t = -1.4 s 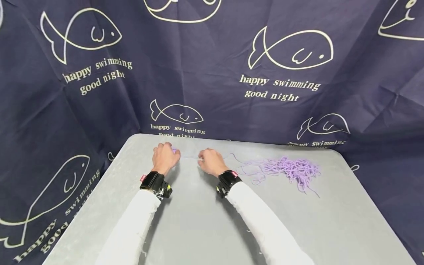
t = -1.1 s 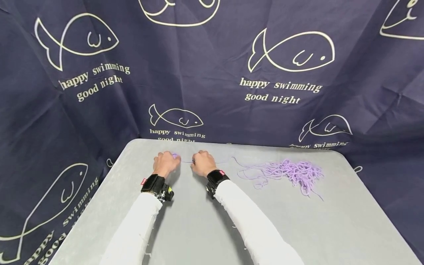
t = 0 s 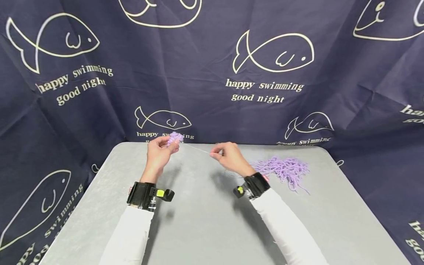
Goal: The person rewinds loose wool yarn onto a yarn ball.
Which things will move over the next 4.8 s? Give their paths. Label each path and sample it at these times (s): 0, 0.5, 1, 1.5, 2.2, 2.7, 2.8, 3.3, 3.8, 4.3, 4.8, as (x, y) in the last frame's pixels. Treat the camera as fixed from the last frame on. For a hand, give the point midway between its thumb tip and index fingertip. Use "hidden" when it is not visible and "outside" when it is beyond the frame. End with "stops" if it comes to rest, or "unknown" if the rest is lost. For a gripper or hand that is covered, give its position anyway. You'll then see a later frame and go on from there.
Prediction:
small purple yarn ball: (175, 138) (181, 139) (211, 145) (205, 140) (196, 141) (187, 137) (187, 136) (200, 140) (209, 142) (198, 137) (200, 150)
left hand: (172, 141) (179, 141) (209, 148) (202, 144) (193, 145) (184, 138) (184, 137) (196, 142) (205, 144) (195, 137) (198, 150)
right hand: (207, 155) (272, 175) (233, 161) (212, 155) (222, 155) (252, 157) (261, 159) (244, 157) (209, 156) (210, 168) (220, 159)

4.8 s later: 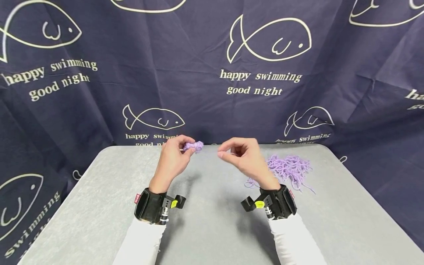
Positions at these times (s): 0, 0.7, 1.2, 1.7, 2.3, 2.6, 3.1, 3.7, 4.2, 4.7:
small purple yarn ball: (194, 146) (211, 176) (207, 140) (195, 131) (203, 158) (215, 176) (214, 146) (206, 153) (213, 150) (202, 135)
left hand: (192, 146) (206, 177) (200, 144) (190, 133) (200, 158) (211, 176) (206, 148) (206, 152) (211, 148) (199, 136)
right hand: (216, 154) (245, 130) (223, 152) (209, 170) (219, 144) (230, 136) (214, 156) (215, 152) (217, 150) (214, 158)

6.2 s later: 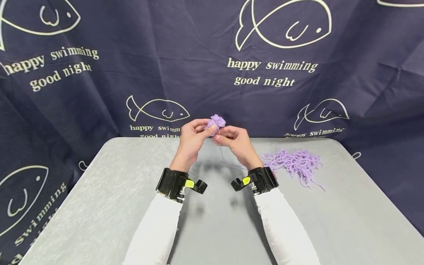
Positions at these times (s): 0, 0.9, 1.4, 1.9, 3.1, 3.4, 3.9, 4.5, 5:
small purple yarn ball: (216, 124) (210, 125) (224, 155) (212, 119) (224, 128) (213, 122) (220, 145) (223, 132) (209, 119)
left hand: (211, 124) (207, 127) (221, 153) (207, 121) (216, 132) (207, 124) (218, 145) (215, 136) (203, 121)
right hand: (214, 135) (218, 141) (234, 123) (221, 141) (226, 135) (218, 143) (228, 129) (226, 134) (215, 148)

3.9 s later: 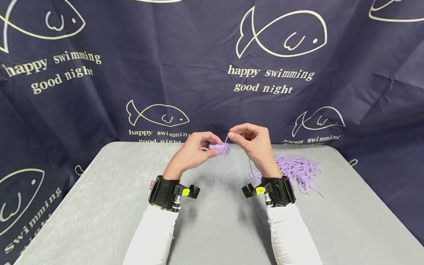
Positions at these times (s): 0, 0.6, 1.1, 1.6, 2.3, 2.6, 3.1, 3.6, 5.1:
small purple yarn ball: (220, 149) (224, 135) (210, 123) (220, 147) (222, 127) (212, 121) (225, 146) (232, 146) (231, 145)
left hand: (218, 149) (216, 139) (204, 125) (217, 147) (215, 130) (207, 124) (220, 146) (225, 147) (224, 146)
right hand: (228, 133) (227, 138) (216, 151) (229, 134) (226, 139) (219, 148) (232, 131) (236, 128) (241, 124)

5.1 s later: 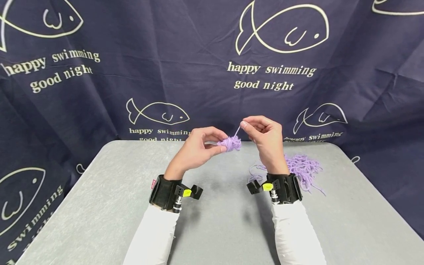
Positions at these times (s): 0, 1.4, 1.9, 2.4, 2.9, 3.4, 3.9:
small purple yarn ball: (231, 144) (229, 143) (232, 134) (218, 120) (227, 138) (234, 140) (218, 119)
left hand: (224, 144) (224, 144) (223, 137) (212, 124) (222, 140) (224, 141) (212, 123)
right hand: (240, 122) (236, 127) (234, 131) (221, 144) (235, 128) (235, 130) (222, 144)

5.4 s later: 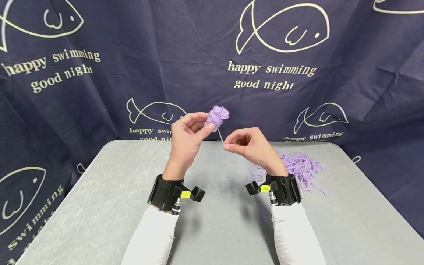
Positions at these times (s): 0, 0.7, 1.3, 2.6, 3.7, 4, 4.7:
small purple yarn ball: (217, 117) (228, 147) (226, 126) (235, 139) (225, 144) (232, 153) (218, 121)
left hand: (210, 122) (221, 146) (217, 130) (225, 141) (221, 142) (227, 151) (211, 125)
right hand: (222, 146) (236, 128) (226, 137) (236, 128) (229, 136) (234, 131) (222, 147)

